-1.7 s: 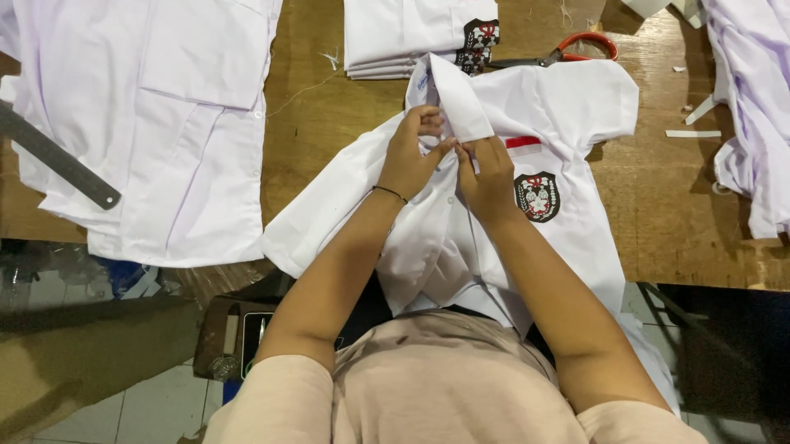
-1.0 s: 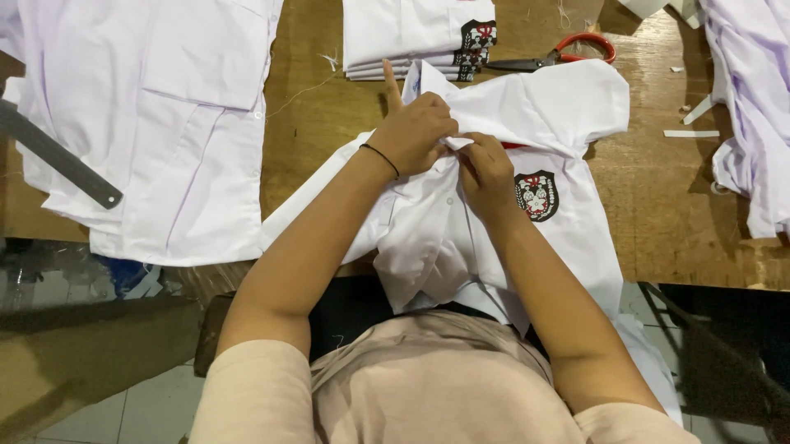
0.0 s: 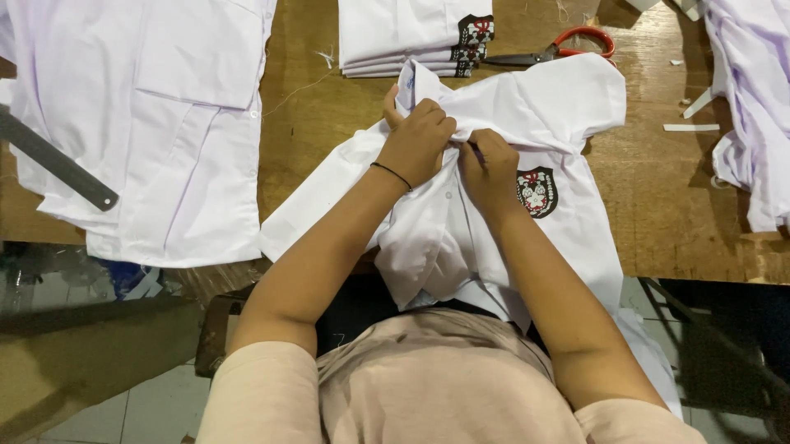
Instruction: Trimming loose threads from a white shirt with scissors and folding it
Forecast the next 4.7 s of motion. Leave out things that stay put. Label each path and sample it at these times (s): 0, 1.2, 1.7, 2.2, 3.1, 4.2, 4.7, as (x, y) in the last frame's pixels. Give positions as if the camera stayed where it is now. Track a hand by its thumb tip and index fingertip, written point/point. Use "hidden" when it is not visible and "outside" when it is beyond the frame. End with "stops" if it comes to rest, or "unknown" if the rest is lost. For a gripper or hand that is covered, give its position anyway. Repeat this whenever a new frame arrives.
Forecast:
left hand: (443, 136)/(446, 133) (446, 140)/(452, 135) (447, 134)/(453, 133) (436, 127)/(459, 125) (449, 133)/(440, 114) (428, 127)/(409, 122) (425, 137)/(414, 131)
right hand: (463, 140)/(462, 148) (473, 135)/(471, 150) (476, 138)/(473, 147) (467, 141)/(467, 128) (460, 138)/(467, 134) (475, 117)/(508, 124) (493, 102)/(519, 110)

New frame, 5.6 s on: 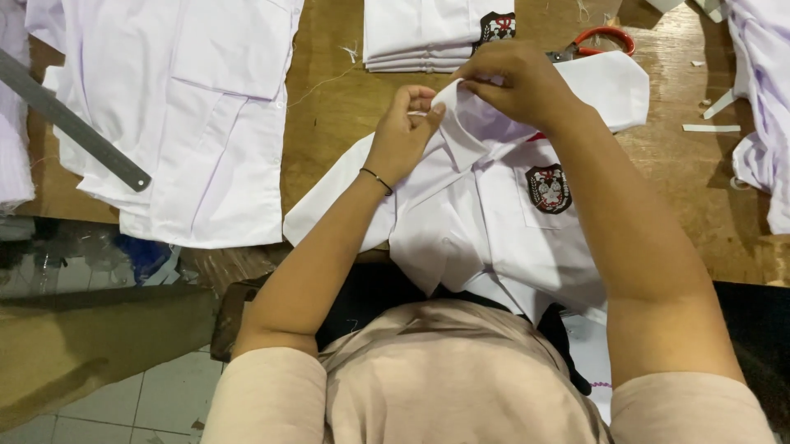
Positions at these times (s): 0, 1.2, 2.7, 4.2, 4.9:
left hand: (439, 104)/(432, 98) (466, 94)/(466, 77) (444, 111)/(438, 112) (459, 153)/(458, 140) (451, 190)/(446, 182)
right hand: (462, 85)/(456, 80) (500, 84)/(487, 86) (545, 121)/(523, 115) (486, 153)/(497, 148) (479, 188)/(482, 185)

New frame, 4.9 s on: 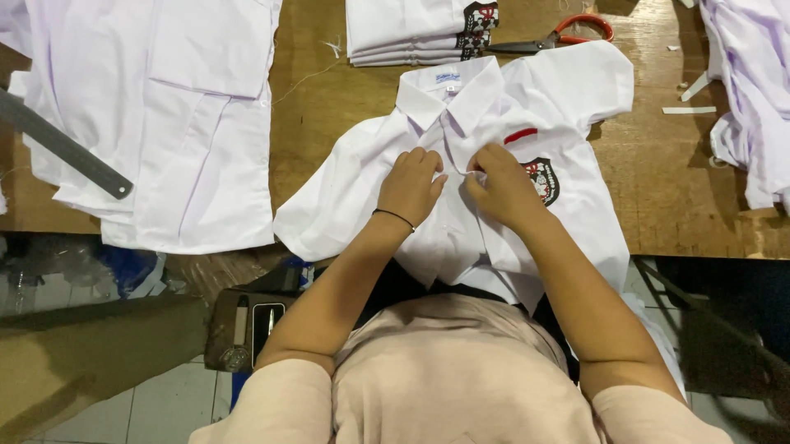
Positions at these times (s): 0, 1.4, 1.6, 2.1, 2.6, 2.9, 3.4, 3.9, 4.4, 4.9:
left hand: (443, 181)/(437, 173) (468, 178)/(465, 175) (461, 169)/(456, 167) (447, 177)/(446, 176) (452, 185)/(452, 180) (458, 182)/(458, 178) (462, 182)/(461, 179) (462, 181)/(462, 177) (448, 173)/(446, 166) (456, 186)/(460, 180)

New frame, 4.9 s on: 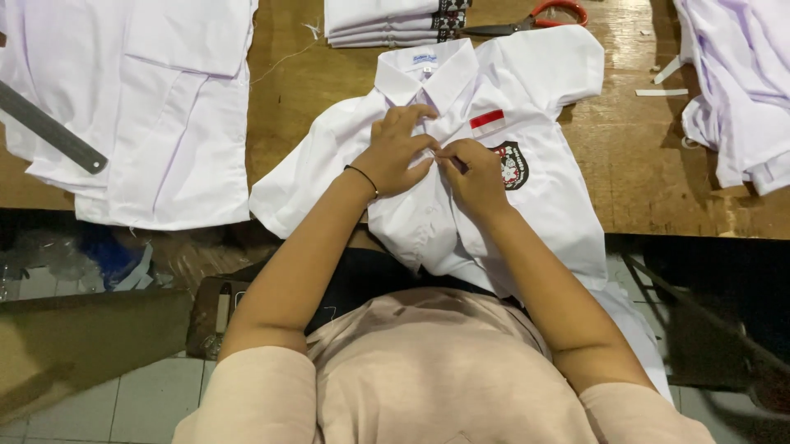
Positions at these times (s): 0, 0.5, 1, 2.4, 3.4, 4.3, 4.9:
left hand: (428, 160)/(432, 153) (427, 160)/(429, 150) (433, 154)/(428, 151) (435, 157)/(432, 149) (431, 138)/(430, 154) (438, 140)/(437, 145) (440, 140)/(438, 143)
right hand: (437, 157)/(439, 157) (439, 159)/(436, 159) (445, 156)/(439, 155) (445, 155)/(442, 155) (447, 151)/(441, 143) stops

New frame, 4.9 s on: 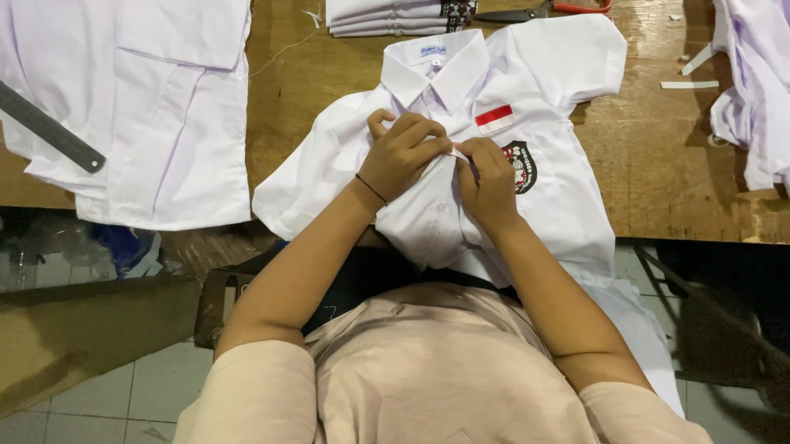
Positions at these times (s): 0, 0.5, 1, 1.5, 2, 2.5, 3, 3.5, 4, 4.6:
white short-sleeved shirt with badge: (457, 157) (456, 158) (458, 153) (472, 107) (467, 125) stops
left hand: (448, 144)/(446, 147) (364, 121)/(354, 93) (346, 63)/(341, 64) outside (430, 144)/(435, 126) (432, 154)/(428, 146) (442, 147)/(440, 144) (444, 147)/(440, 138) stops
right hand: (459, 153)/(457, 149) (522, 87)/(521, 66) (526, 78)/(525, 41) outside (453, 146)/(464, 144) (462, 148)/(465, 147) (467, 140)/(462, 138) (458, 146)/(459, 140) (447, 155)/(459, 149) (446, 153)/(457, 148)

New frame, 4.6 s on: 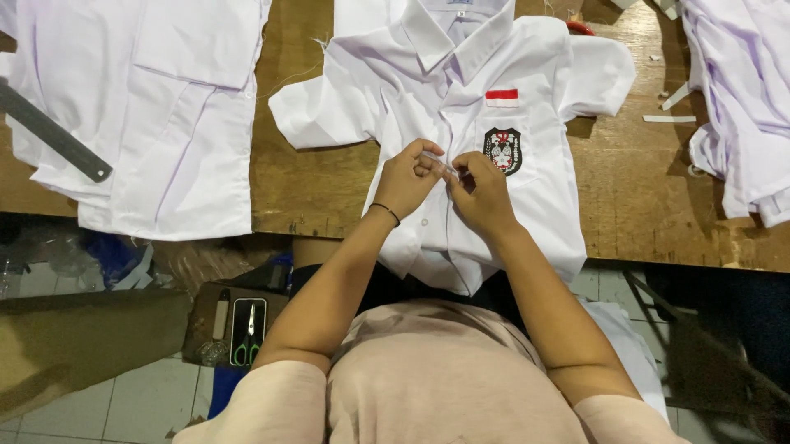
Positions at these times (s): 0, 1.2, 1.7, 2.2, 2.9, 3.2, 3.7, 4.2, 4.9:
white short-sleeved shirt with badge: (462, 148) (469, 143) (474, 134) (468, 142) stops
right hand: (443, 174)/(453, 169) (446, 169)/(452, 164) (449, 165)/(458, 158) (447, 168)/(456, 160) (448, 168)/(455, 154) (449, 169)/(456, 157) (453, 168)/(464, 165) (453, 167)/(467, 166) (463, 166)/(463, 164)

